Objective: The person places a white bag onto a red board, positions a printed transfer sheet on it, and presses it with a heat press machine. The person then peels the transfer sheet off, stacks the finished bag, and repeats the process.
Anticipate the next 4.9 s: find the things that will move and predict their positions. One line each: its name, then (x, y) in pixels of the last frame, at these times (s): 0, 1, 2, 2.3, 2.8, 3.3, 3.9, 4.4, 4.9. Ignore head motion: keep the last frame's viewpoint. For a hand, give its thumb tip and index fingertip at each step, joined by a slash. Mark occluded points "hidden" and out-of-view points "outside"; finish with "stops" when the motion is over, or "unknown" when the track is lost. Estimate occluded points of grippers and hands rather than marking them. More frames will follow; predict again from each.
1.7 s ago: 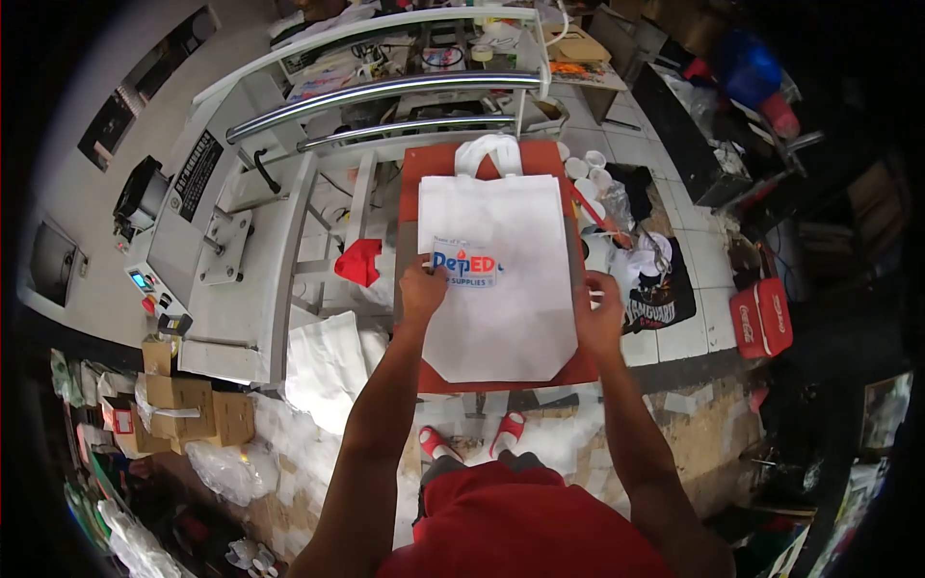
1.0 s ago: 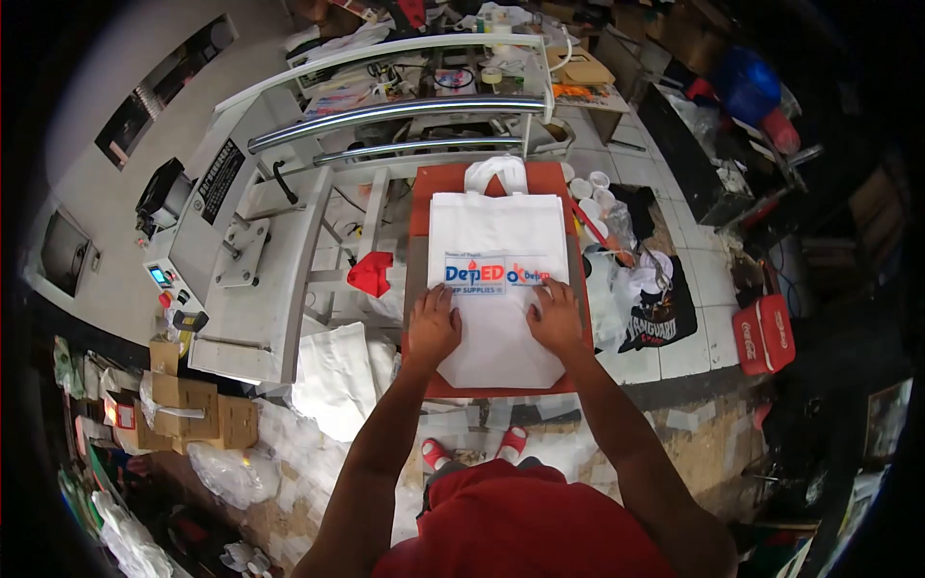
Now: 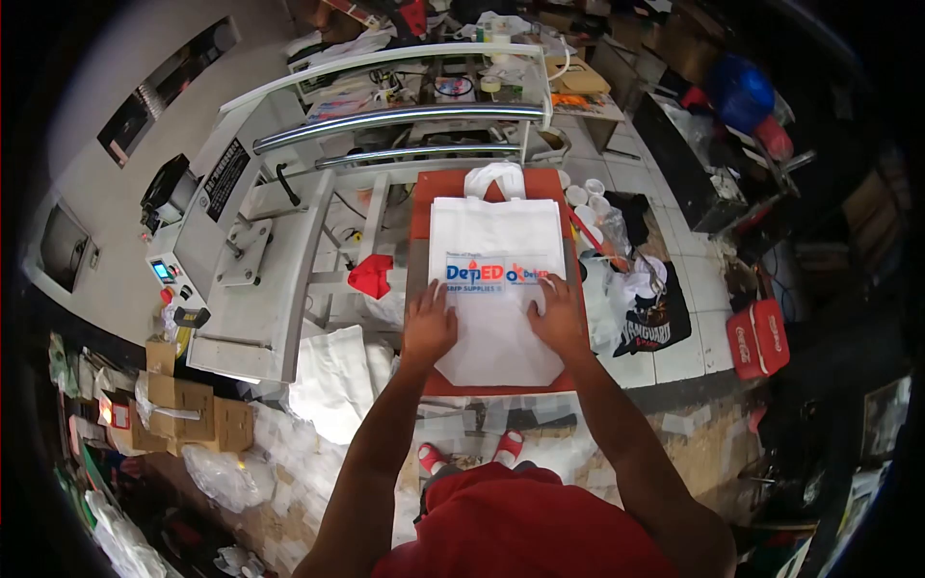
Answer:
heat press head with control panel: (223, 254) (204, 269) (275, 259) (368, 250) (469, 247) (466, 250) (444, 247) stops
clear transfer film: hidden hidden (238, 295) (238, 295) (238, 295) (238, 295) (233, 293) (191, 343) hidden
left hand: (447, 308)/(440, 284) (391, 567)/(396, 567) (358, 523)/(360, 524) (343, 485)/(346, 485) (352, 480)/(353, 482) (261, 424)/(264, 420) (255, 301)/(253, 294) (183, 352)/(186, 360) (282, 472)/(279, 477)
right hand: (536, 300)/(541, 278) (187, 326)/(183, 317) (252, 335)/(260, 323) (321, 337)/(341, 329) (422, 333)/(439, 334) (454, 322)/(468, 326) (448, 316)/(463, 326) (453, 317)/(468, 325) (457, 316)/(475, 322)

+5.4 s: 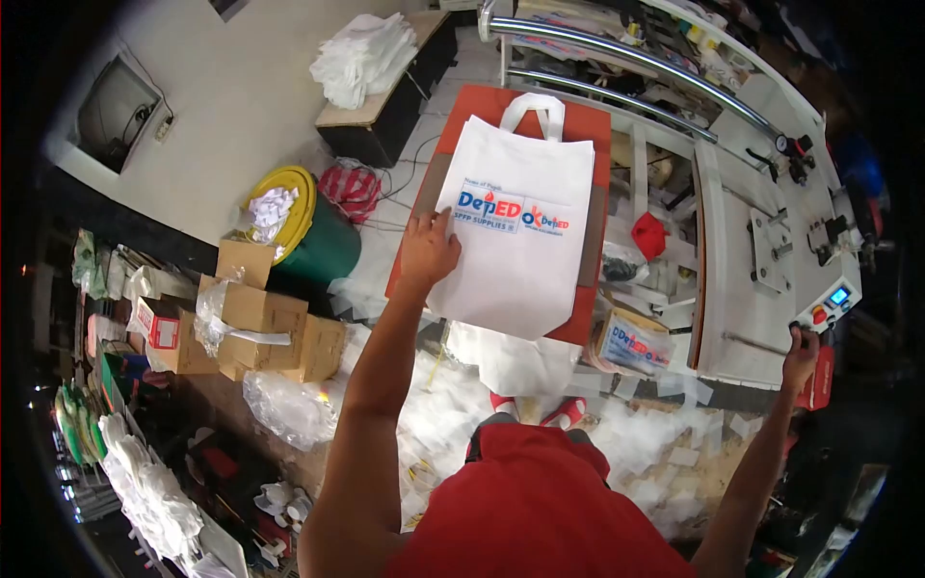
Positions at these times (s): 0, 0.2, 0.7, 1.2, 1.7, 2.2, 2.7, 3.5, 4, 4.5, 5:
white tote bag with printed logo: (510, 225) (510, 225) (510, 225) (510, 225) (510, 225) (510, 225) (511, 230) (475, 308) outside outside outside
left hand: (450, 231)/(447, 210) (455, 234)/(451, 210) (450, 229)/(454, 210) (441, 226)/(450, 206) (449, 230)/(460, 211) (423, 248)/(409, 240) (410, 286)/(399, 278) (398, 351)/(382, 312) outside outside outside
right hand: (797, 325)/(801, 329) (797, 325)/(800, 330) (797, 326)/(801, 330) (797, 326)/(801, 331) (798, 326)/(802, 333) (798, 326)/(803, 332) (681, 399)/(683, 397) (642, 458)/(645, 460) (609, 391)/(602, 386) (526, 465)/(527, 458) (514, 523)/(514, 514)

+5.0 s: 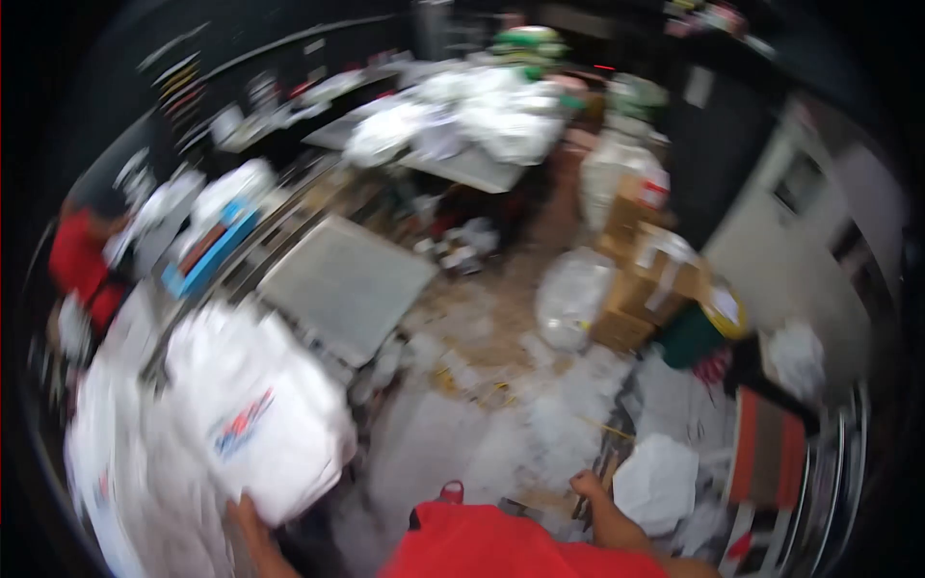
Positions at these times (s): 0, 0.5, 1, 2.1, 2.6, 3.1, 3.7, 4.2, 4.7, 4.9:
white tote bag with printed logo: (257, 412) (244, 424) (240, 404) hidden hidden hidden hidden hidden hidden hidden
plain white tote bag: (655, 484) (655, 484) (655, 484) (655, 484) (655, 484) (651, 488) (685, 471) (813, 330) (781, 439) (780, 439)
left hand: (244, 486)/(239, 484) (245, 488)/(231, 487) (245, 469)/(235, 482) (465, 366)/(469, 347) (560, 459)/(563, 453) (566, 462)/(562, 454) (628, 433)/(629, 422) (756, 349)/(753, 340) (765, 410)/(771, 412) (765, 411)/(772, 410)
right hand: (566, 475)/(570, 476) (320, 444)/(325, 420) (292, 412)/(315, 393) (624, 551)/(631, 549) (641, 525)/(639, 534) (655, 520)/(650, 526) (677, 497)/(678, 498) (815, 380)/(826, 372) (766, 483)/(765, 484) (762, 484)/(763, 484)

